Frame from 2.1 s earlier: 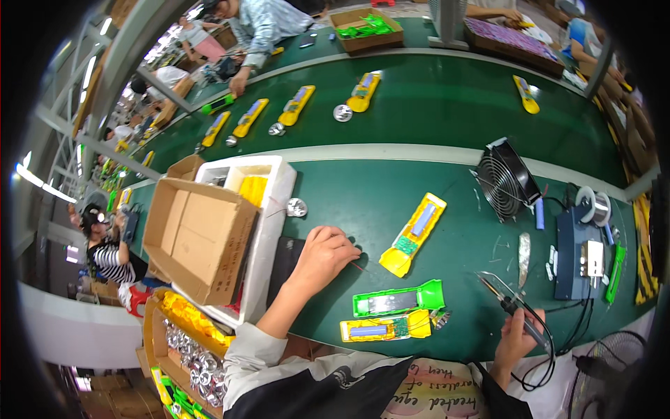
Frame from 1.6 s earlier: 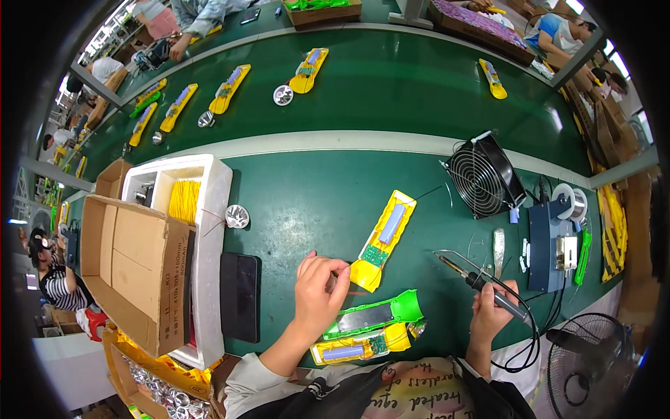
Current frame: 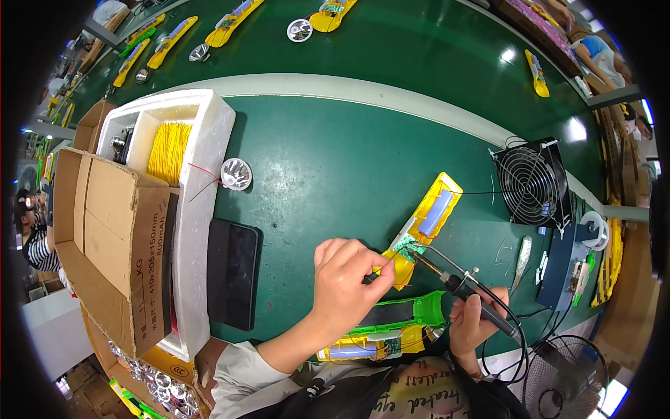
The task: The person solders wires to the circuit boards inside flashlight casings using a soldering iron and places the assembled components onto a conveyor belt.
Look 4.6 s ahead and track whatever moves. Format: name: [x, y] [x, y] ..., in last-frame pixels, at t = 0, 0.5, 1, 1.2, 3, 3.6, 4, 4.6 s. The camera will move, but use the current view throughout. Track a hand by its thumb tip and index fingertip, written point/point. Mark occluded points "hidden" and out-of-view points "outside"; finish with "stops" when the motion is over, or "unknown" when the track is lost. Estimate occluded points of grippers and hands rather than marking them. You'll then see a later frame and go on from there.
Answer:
soldering iron: [467, 292] [472, 298] [501, 295] [502, 293] [472, 300] [474, 297] [494, 317] [505, 336]
silver LED reflector with wires: [367, 278] [368, 278] [356, 266] [358, 264] hidden hidden hidden [354, 263]
left hand: [383, 263]/[379, 268] [383, 261]/[377, 267] [383, 290]/[388, 281] [382, 288]/[387, 282] [385, 264]/[385, 268] [386, 264]/[385, 266] [385, 262]/[386, 259] [390, 260]/[378, 239]
right hand: [473, 294]/[479, 295] [476, 299]/[484, 300] [507, 292]/[510, 298] [508, 289]/[510, 295] [476, 297]/[488, 299] [475, 299]/[489, 301] [496, 319]/[507, 321] [506, 334]/[512, 337]

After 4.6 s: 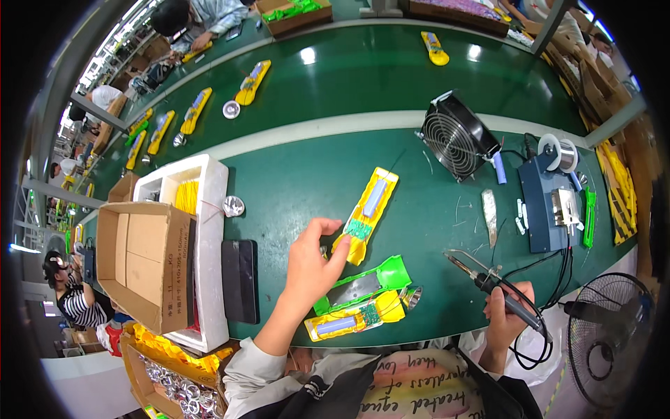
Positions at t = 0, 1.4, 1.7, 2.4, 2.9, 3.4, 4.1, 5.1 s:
soldering iron: [496, 291] [524, 280] [511, 281] [502, 275] [496, 264] [499, 263] [493, 249] [419, 248]
yellow flashlight casing with battery: [366, 215] [305, 71] stops
yellow flashlight casing with battery: [434, 48] [409, 56] [363, 142] [346, 208] stops
silver LED reflector with wires: [325, 249] [281, 94] stops
silver LED reflector with wires: [233, 206] [233, 206] [233, 206] [233, 206] [234, 200] [252, 202] [297, 254] hidden
left hand: [353, 242]/[339, 228] [404, 83]/[390, 61] [346, 181]/[335, 151] [267, 217]/[252, 213] [238, 197]/[231, 193] [256, 202]/[256, 195] [313, 243]/[312, 238] [339, 245]/[333, 242]
right hand: [496, 288]/[506, 291] [520, 273]/[521, 275] [512, 277]/[516, 280] [504, 272]/[505, 273] [500, 259]/[502, 263] [500, 257]/[503, 262] [492, 242]/[498, 248] [419, 250]/[430, 246]

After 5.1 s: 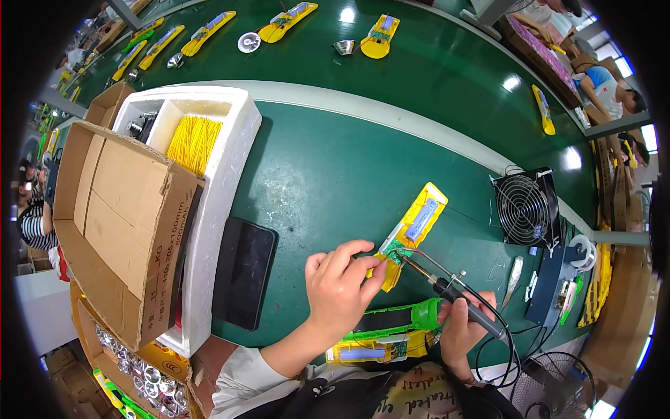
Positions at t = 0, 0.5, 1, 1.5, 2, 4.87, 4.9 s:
soldering iron: [456, 296] [456, 294] [456, 294] [456, 296] [488, 301] [462, 304] [464, 305]
right hand: [458, 299]/[466, 298] [456, 297]/[465, 295] [459, 296]/[465, 295] [460, 298]/[466, 297] [494, 300]/[496, 302] [466, 302]/[475, 303] [468, 303]/[476, 304]

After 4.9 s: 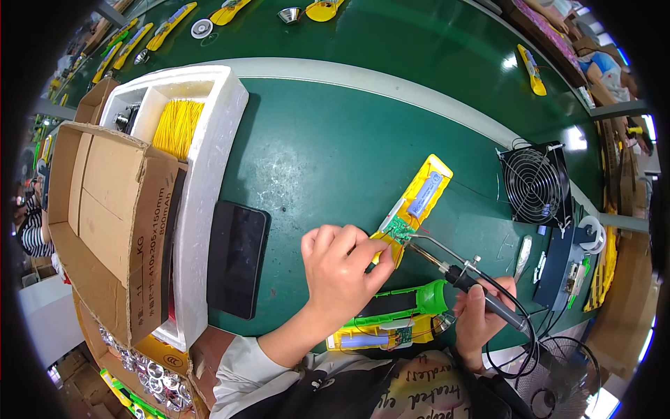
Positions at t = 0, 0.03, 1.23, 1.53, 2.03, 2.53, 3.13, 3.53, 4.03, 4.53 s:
soldering iron: [470, 287] [472, 288] [512, 306] [512, 310] [509, 313] [506, 329] [501, 322] [499, 324] [503, 328] [499, 319]
yellow flashlight casing with battery: [412, 209] [412, 209] [418, 91] [413, 17] [444, 34] stops
silver LED reflector with wires: hidden hidden hidden [350, 39] [418, 56] stops
yellow flashlight casing with battery and reflector: [381, 335] [381, 335] [381, 335] [381, 335] [381, 335] [377, 325] [370, 324] stops
left hand: [381, 249]/[379, 249] [381, 249]/[379, 249] [394, 119]/[376, 93] [407, 36]/[390, 23] [404, 280]/[405, 264] [427, 321]/[427, 310] [423, 337]/[431, 325] [413, 337]/[424, 327] [416, 333]/[421, 331] [416, 337]/[424, 335]
right hand: [475, 285]/[483, 286] [477, 286]/[485, 287] [514, 304]/[516, 307] [515, 305]/[515, 309] [515, 314]/[516, 312] [510, 330]/[512, 325] [507, 323]/[509, 319] [501, 325]/[503, 320] [504, 333]/[510, 326] [496, 323]/[504, 314]

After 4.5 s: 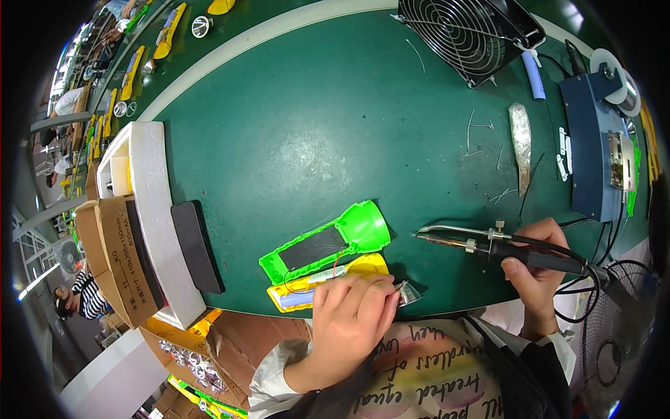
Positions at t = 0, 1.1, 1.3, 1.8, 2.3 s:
soldering iron: [511, 252] [530, 236] [532, 235] [514, 261] [508, 267]
right hand: [504, 260]/[520, 243] [537, 234]/[542, 229] [538, 230]/[543, 228] [518, 263]/[530, 249] [509, 274]/[524, 254]

